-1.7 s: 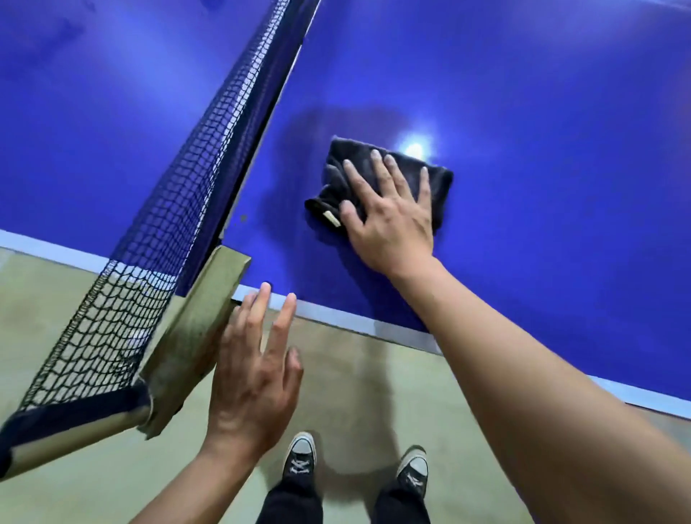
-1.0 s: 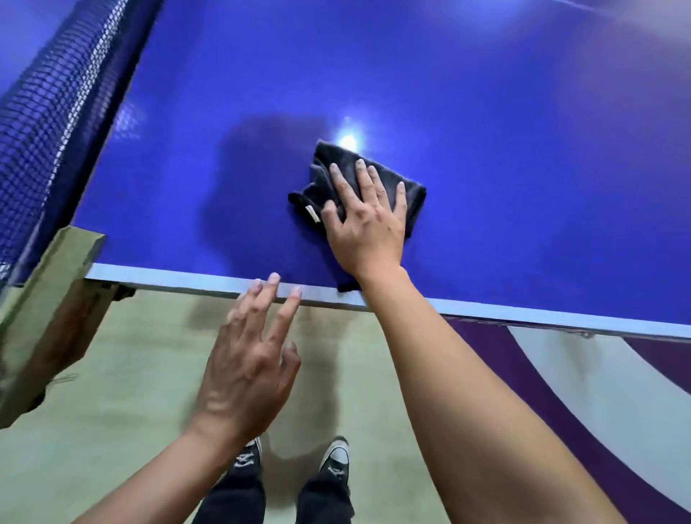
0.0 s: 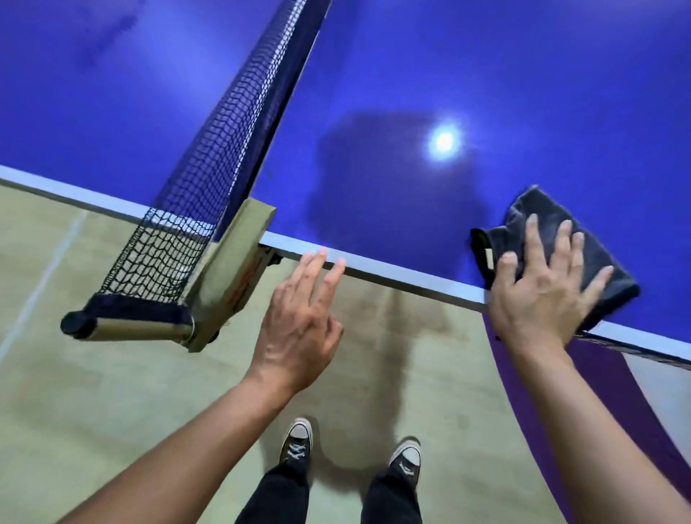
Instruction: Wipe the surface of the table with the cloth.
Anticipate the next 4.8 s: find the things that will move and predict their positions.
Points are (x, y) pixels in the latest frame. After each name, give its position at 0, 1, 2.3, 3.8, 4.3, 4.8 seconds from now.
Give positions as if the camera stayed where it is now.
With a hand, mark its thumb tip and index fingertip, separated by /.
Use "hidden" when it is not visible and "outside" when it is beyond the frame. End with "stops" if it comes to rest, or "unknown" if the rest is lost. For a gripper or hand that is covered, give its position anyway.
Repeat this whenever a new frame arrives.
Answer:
dark grey cloth: (553, 257) (327, 193) (558, 322) (110, 90) (151, 167) (163, 174)
left hand: (329, 319)/(335, 262) (261, 323)/(260, 273) (423, 367)/(423, 309) (13, 217)/(31, 187) (68, 227)/(84, 200) (56, 204)/(79, 180)
right hand: (516, 256)/(542, 221) (293, 201)/(299, 167) (540, 341)/(534, 304) (107, 107)/(129, 71) (139, 173)/(140, 146) (147, 170)/(176, 144)

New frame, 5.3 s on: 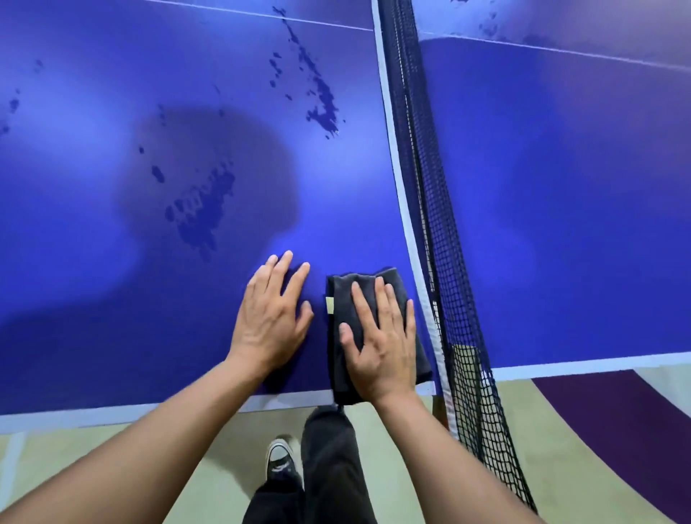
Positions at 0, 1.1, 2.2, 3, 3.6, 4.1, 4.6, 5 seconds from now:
dark grey cloth: (374, 333) (366, 45) (399, 305) (347, 328) (333, 115) (331, 31) (295, 63) (293, 155)
left hand: (303, 304)/(298, 270) (301, 170)/(293, 139) (295, 345)/(291, 306) (260, 314)/(261, 286) (256, 100)/(258, 75) (257, 89)/(258, 64) (251, 77)/(246, 47) (231, 226)/(240, 198)
right hand: (347, 322)/(362, 284) (345, 31)/(358, 13) (376, 300)/(388, 261) (322, 318)/(335, 279) (310, 103)/(327, 81) (309, 17)/(322, 1) (273, 56)/(274, 35) (266, 149)/(269, 123)

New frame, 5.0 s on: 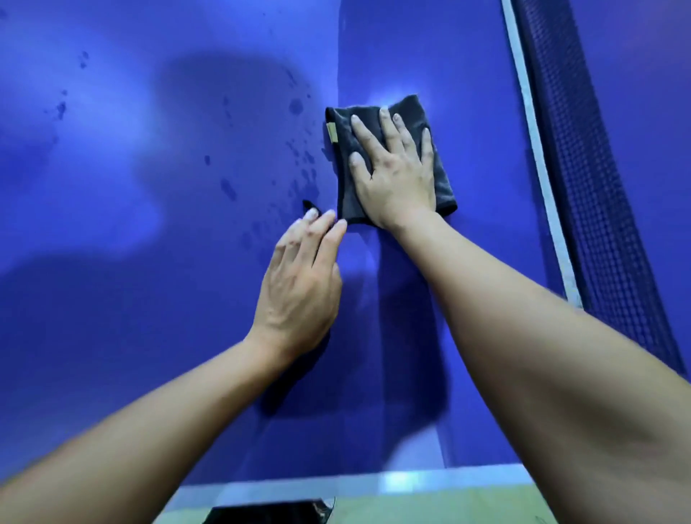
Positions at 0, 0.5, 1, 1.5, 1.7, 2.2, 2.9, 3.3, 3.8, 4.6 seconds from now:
dark grey cloth: (389, 162) (386, 427) (357, 363) (330, 112) (330, 42) outside (258, 263) (237, 454) (201, 324) (234, 5)
left hand: (322, 262)/(331, 225) (255, 446)/(251, 385) (224, 333)/(221, 298) (209, 124)/(205, 92) (211, 116)/(210, 90) (208, 110)/(211, 84) (161, 285)/(159, 245) (109, 439)/(105, 381) (101, 313)/(103, 269) (123, 116)/(123, 81)
right hand: (357, 156)/(359, 120) (348, 424)/(358, 371) (321, 349)/(333, 299) (299, 102)/(308, 66) (301, 29)/outside outside (222, 261)/(225, 216) (195, 445)/(211, 390) (166, 313)/(173, 264) outside

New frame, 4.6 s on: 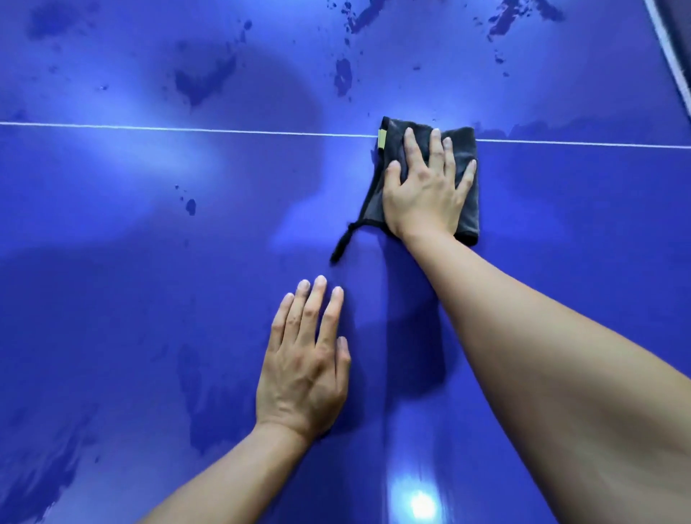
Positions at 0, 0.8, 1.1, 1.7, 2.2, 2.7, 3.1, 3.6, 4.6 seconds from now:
dark grey cloth: (425, 182) (393, 291) (399, 500) outside (448, 382) (421, 210) (474, 182) outside (420, 264)
left hand: (336, 336)/(330, 289) (315, 340)/(310, 297) outside/(307, 504) outside (374, 505)/(361, 446) (407, 360)/(400, 320) (491, 338)/(487, 306) (503, 340)/(499, 309) (505, 487)/(488, 429)
right hand: (399, 165)/(415, 132) (363, 289)/(367, 247) (362, 507)/(363, 448) outside (418, 376)/(418, 325) (392, 204)/(380, 184) (456, 181)/(447, 146) (669, 183)/(682, 156) (393, 275)/(387, 232)

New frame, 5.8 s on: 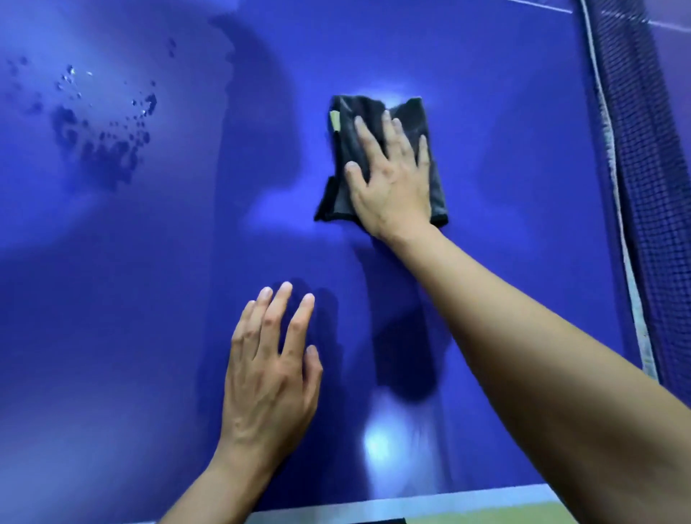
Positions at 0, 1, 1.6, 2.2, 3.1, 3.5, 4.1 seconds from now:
dark grey cloth: (385, 162) (600, 258) (471, 285) (290, 358) (594, 417) (390, 464) (447, 465)
left hand: (302, 342)/(299, 296) (324, 403)/(322, 352) (291, 452)/(284, 397) outside/(223, 473) outside/(413, 502) outside outside
right hand: (354, 165)/(364, 119) (576, 260)/(588, 225) (438, 279)/(453, 239) (254, 379)/(246, 326) (565, 410)/(580, 361) (353, 469)/(371, 415) (417, 471)/(425, 420)

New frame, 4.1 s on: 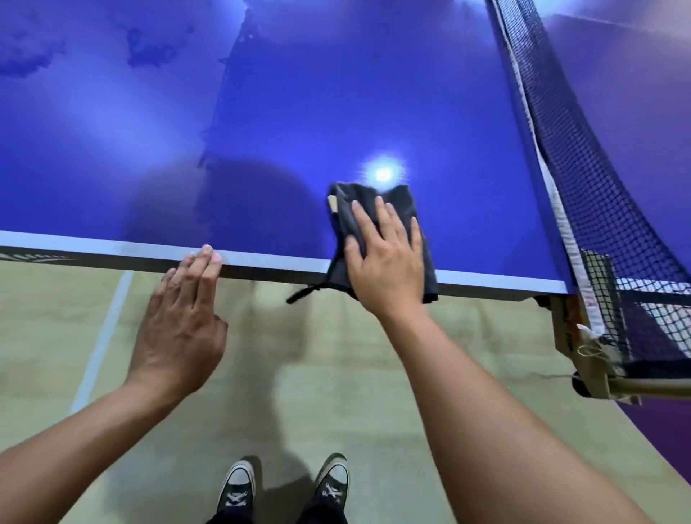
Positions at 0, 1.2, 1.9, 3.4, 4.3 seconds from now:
dark grey cloth: (379, 243) (168, 218) (195, 142) outside (134, 150)
left hand: (210, 322)/(215, 262) (63, 238)/(72, 202) (63, 146)/(75, 125) (114, 49)/(114, 35) (10, 179)/(17, 146)
right hand: (353, 240)/(360, 205) (131, 214)/(139, 178) (164, 132)/(183, 104) outside (100, 143)/(112, 108)

